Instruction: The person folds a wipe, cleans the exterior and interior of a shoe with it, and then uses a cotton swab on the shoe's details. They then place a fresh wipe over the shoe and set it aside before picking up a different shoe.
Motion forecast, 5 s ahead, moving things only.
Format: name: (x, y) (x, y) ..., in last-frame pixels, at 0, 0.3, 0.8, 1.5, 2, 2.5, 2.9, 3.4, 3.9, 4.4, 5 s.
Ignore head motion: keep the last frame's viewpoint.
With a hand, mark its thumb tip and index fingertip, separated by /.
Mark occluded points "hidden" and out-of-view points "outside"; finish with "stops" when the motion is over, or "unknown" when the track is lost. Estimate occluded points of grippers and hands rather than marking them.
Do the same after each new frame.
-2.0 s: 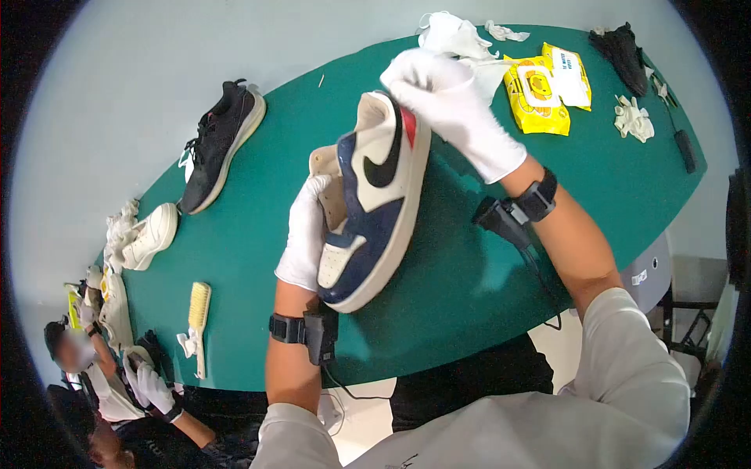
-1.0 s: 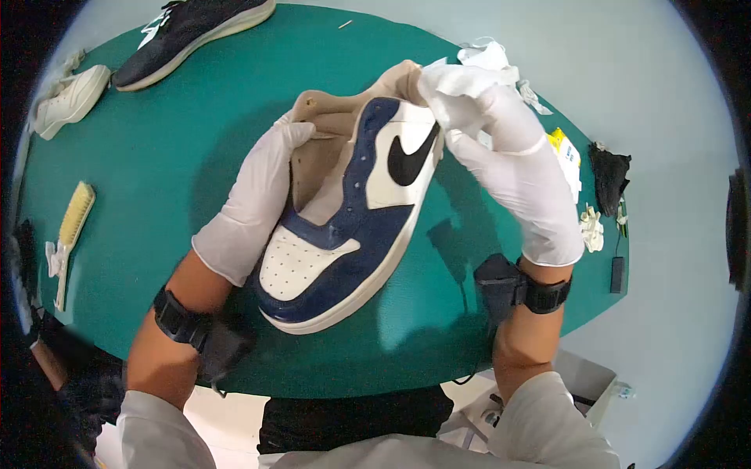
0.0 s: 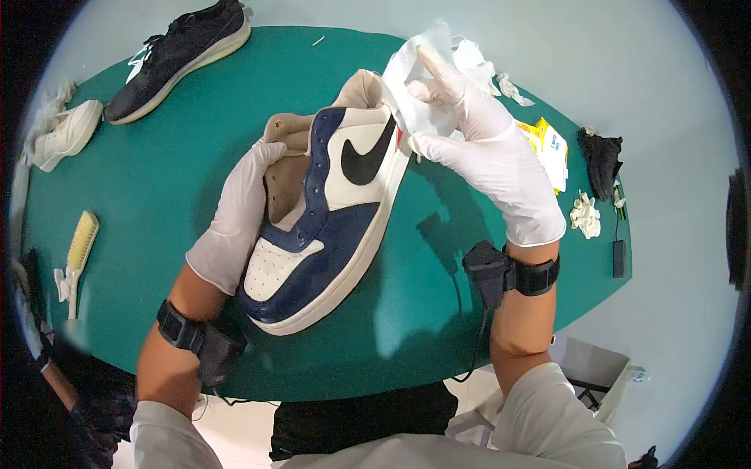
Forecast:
navy and white sneaker: (324, 202) (327, 200) (328, 200) (326, 205) (338, 218) (332, 227) (320, 226) (337, 211) (305, 168) stops
white wet wipe: (417, 82) (423, 74) (412, 98) (367, 126) (381, 175) (346, 188) (324, 235) (330, 189) (339, 137) (337, 144) (347, 201)
left hand: (287, 146)/(305, 136) (289, 138)/(307, 135) (284, 144)/(303, 136) (286, 147)/(305, 134) (306, 151)/(320, 128) (306, 150)/(325, 131) (296, 146)/(316, 131) (297, 149)/(313, 133) (254, 119)/(258, 95) (278, 140)/(267, 96) (275, 162)/(272, 111)
right hand: (417, 144)/(419, 50) (413, 121)/(469, 19) (422, 116)/(412, 95) (398, 134)/(390, 129) (390, 183)/(395, 176) (366, 182)/(358, 161) (345, 238)/(341, 228) (313, 318)/(296, 301) (352, 141)/(348, 140) (353, 154)/(352, 140) (364, 217)/(368, 201)

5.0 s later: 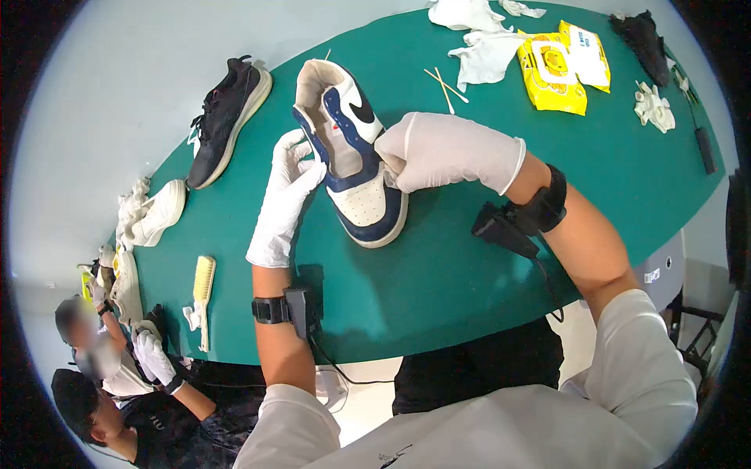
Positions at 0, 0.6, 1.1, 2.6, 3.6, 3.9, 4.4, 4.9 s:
navy and white sneaker: (353, 155) (355, 151) (355, 144) (371, 126) (366, 130) (355, 131) stops
white wet wipe: (388, 171) (383, 184) hidden (382, 103) (399, 107) (391, 111) (411, 164) (402, 191)
left hand: (324, 164)/(308, 129) (322, 165)/(310, 132) (321, 163)/(309, 132) (351, 217)/(311, 146) (359, 200)/(332, 148) stops
right hand: (406, 179)/(407, 165) (401, 190)/(404, 182) (385, 231)/(384, 219) (374, 102)/(391, 109) (395, 107)/(400, 110) (395, 116)/(399, 115) (413, 152)/(409, 143) (398, 169)/(398, 162)

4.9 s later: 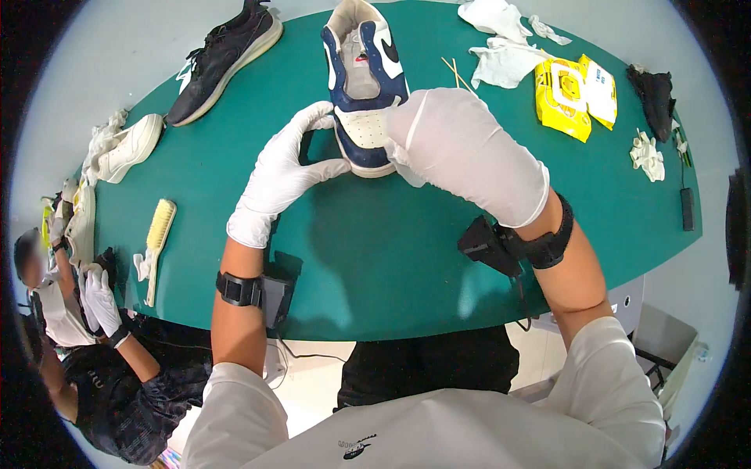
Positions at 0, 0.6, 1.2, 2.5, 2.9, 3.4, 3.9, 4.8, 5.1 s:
navy and white sneaker: (367, 89) (365, 86) (368, 71) (372, 93) (372, 92) (382, 89) stops
white wet wipe: (402, 164) (345, 170) (331, 119) (353, 155) (326, 101) (362, 157) (437, 148) (368, 141) (397, 156)
left hand: (346, 166)/(331, 107) (338, 166)/(325, 106) (318, 135)/(317, 98) (349, 153)/(348, 151) (328, 103)/(332, 94) (370, 167)/(368, 161) (441, 161)/(445, 149) (373, 161)/(371, 151) (402, 171)/(403, 157)
right hand: (404, 141)/(405, 134) (344, 164)/(361, 152) (340, 91)/(325, 101) (411, 70)/(404, 61) (405, 71)/(399, 61) (389, 100)/(397, 62) (399, 100)/(400, 58) (405, 78)/(402, 46) (406, 79)/(400, 52)

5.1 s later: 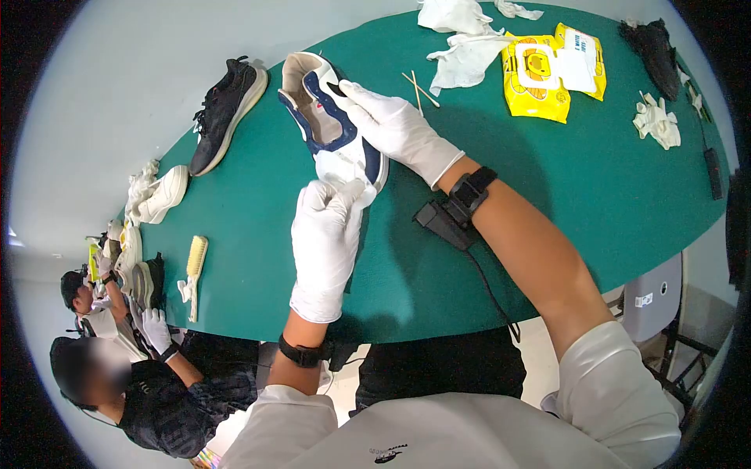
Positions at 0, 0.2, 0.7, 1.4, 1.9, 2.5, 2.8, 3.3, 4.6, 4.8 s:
navy and white sneaker: (333, 129) (334, 128) (335, 128) (338, 129) (331, 113) (353, 139) (348, 130) (341, 131) stops
white wet wipe: (350, 185) (345, 163) (304, 149) (340, 169) (379, 145) (354, 101) (346, 132) (311, 153) (309, 163) (314, 172)
left hand: (357, 197)/(355, 185) (346, 177)/(347, 165) (301, 147)/(305, 140) (345, 186)/(337, 174) (382, 153)/(380, 146) (359, 106)/(356, 102) (349, 147)/(345, 134) (310, 159)/(308, 151) (312, 163)/(318, 159) (314, 162)/(318, 167)
right hand: (353, 112)/(344, 88) (352, 111)/(343, 93) (350, 105)/(344, 85) (354, 106)/(348, 84) (360, 100)/(352, 92) (367, 86)/(357, 91) (365, 88)/(356, 96) (365, 91)/(354, 96) stops

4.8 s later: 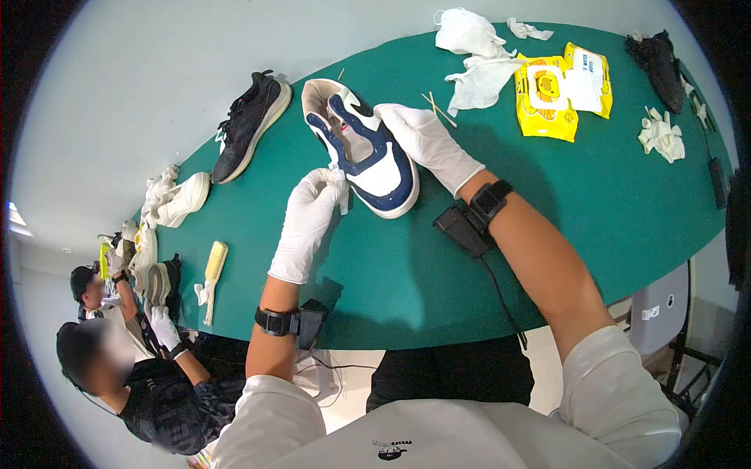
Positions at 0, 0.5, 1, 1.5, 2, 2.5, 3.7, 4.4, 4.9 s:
white wet wipe: (339, 185) (332, 170) (330, 157) (400, 140) (402, 124) (404, 111) (378, 107) (370, 123) (382, 105)
left hand: (339, 176)/(343, 181) (328, 161)/(333, 160) (338, 166)/(341, 161) (401, 149)/(395, 144) (389, 120)/(384, 116) (396, 129)/(396, 129) (368, 110)/(367, 109) (310, 106)/(309, 95) (316, 114)/(316, 92)
right hand: (384, 114)/(379, 112) (385, 115)/(379, 113) (386, 116)/(378, 114) (398, 98)/(380, 113) (423, 84)/(400, 93) (418, 85)/(396, 97) (406, 89)/(386, 96) (372, 139)/(379, 124) (387, 111)/(379, 107)

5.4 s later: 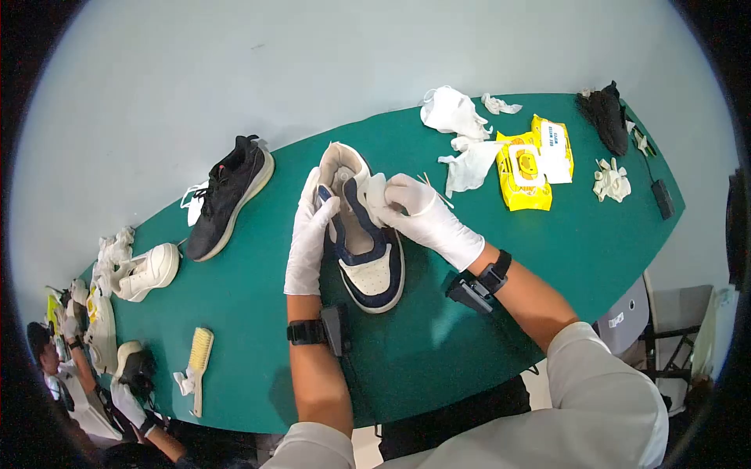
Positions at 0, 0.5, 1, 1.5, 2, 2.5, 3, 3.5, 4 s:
white wet wipe: (374, 197) (371, 157) (347, 143) (371, 172) (346, 172) (298, 179) (321, 209) (326, 212) (315, 194)
left hand: (335, 197)/(319, 170) (338, 198)/(322, 173) (339, 196)/(321, 172) (335, 195)/(319, 172) (307, 192)/(308, 180) (294, 183)/(293, 167) (325, 214)/(326, 210) (332, 214)/(333, 210) (318, 209)/(323, 209)
right hand: (384, 213)/(386, 208) (371, 160)/(374, 161) (348, 140)/(345, 141) (377, 186)/(384, 184) (352, 173)/(350, 170) (320, 187)/(305, 168) (336, 199)/(336, 177) (326, 189)/(332, 175) (322, 198)/(338, 188)

